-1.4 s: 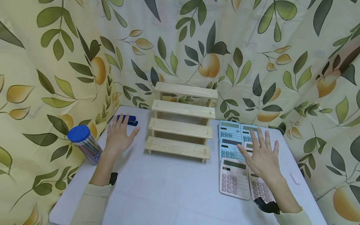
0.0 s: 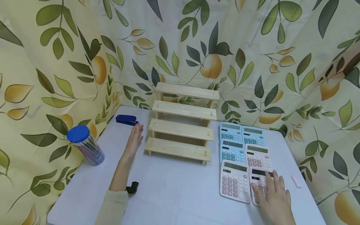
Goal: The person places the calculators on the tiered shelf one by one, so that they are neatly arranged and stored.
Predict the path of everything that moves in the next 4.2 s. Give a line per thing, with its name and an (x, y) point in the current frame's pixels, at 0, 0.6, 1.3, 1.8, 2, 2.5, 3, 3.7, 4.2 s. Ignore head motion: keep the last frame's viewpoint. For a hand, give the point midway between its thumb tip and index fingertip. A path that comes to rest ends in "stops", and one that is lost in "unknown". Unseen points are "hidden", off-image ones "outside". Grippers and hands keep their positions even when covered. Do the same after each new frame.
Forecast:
pink calculator: (263, 186) (264, 188) (266, 188) (266, 187) (267, 188) (272, 184) (273, 180) (267, 168) (262, 160)
left hand: (144, 124) (151, 131) (154, 137) stops
right hand: (267, 177) (265, 196) (267, 195) (267, 190) (266, 190) (270, 189) (271, 182) (267, 169) (261, 162)

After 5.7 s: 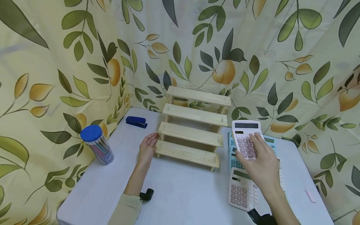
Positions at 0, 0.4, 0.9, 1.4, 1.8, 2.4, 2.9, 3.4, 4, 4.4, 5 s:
pink calculator: (248, 140) (240, 132) (233, 121) (224, 114) (218, 108) (206, 99) (199, 96) (195, 93) (192, 92) (189, 90) (185, 90)
right hand: (250, 143) (243, 135) (235, 126) (226, 119) (221, 113) (209, 105) (201, 101) (196, 98) (194, 94) (190, 92) (186, 94)

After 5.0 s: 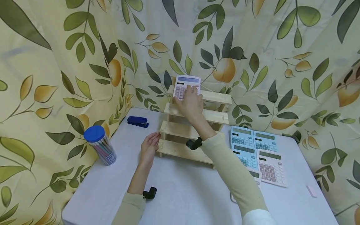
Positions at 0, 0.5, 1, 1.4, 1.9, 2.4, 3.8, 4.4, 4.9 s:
pink calculator: (255, 177) (255, 177) (255, 177) (255, 177) (255, 177) (255, 177) (255, 177) (248, 187) (248, 186)
right hand: (187, 93) (191, 96) (205, 107) (222, 119) (235, 136) (242, 153) (245, 184) (245, 187) (245, 187)

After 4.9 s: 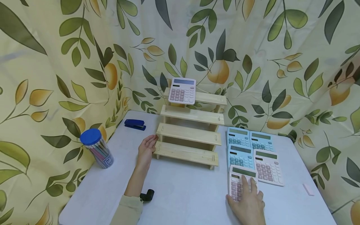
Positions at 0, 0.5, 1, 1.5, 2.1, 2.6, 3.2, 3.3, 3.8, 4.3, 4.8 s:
pink calculator: (244, 186) (243, 183) (247, 177) (247, 169) (243, 159) (247, 149) (245, 139) (243, 137) (238, 126) (234, 118) (230, 111)
right hand: (241, 187) (243, 183) (247, 179) (246, 172) (242, 163) (246, 153) (244, 142) (243, 140) (238, 131) (234, 123) (230, 116)

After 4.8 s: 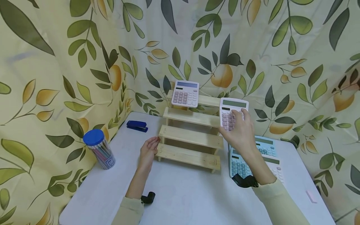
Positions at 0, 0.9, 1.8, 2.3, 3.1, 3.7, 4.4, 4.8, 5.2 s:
pink calculator: (234, 114) (224, 105) (218, 99) stops
right hand: (233, 119) (224, 109) (217, 102) (215, 101) (220, 102) (231, 110) (247, 125) (253, 138) (258, 149)

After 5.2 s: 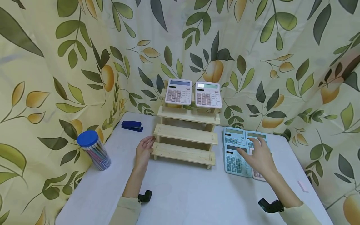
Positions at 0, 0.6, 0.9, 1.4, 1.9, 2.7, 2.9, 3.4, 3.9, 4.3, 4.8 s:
pink calculator: (262, 167) (262, 167) (262, 167) (256, 161) (258, 161) (258, 160) (258, 160) (259, 160) (259, 159) (260, 155) (258, 146)
right hand: (250, 144) (257, 157) (260, 162) (262, 167) (265, 168) (267, 167) (266, 167) (267, 167) (267, 166) (268, 161) (265, 154)

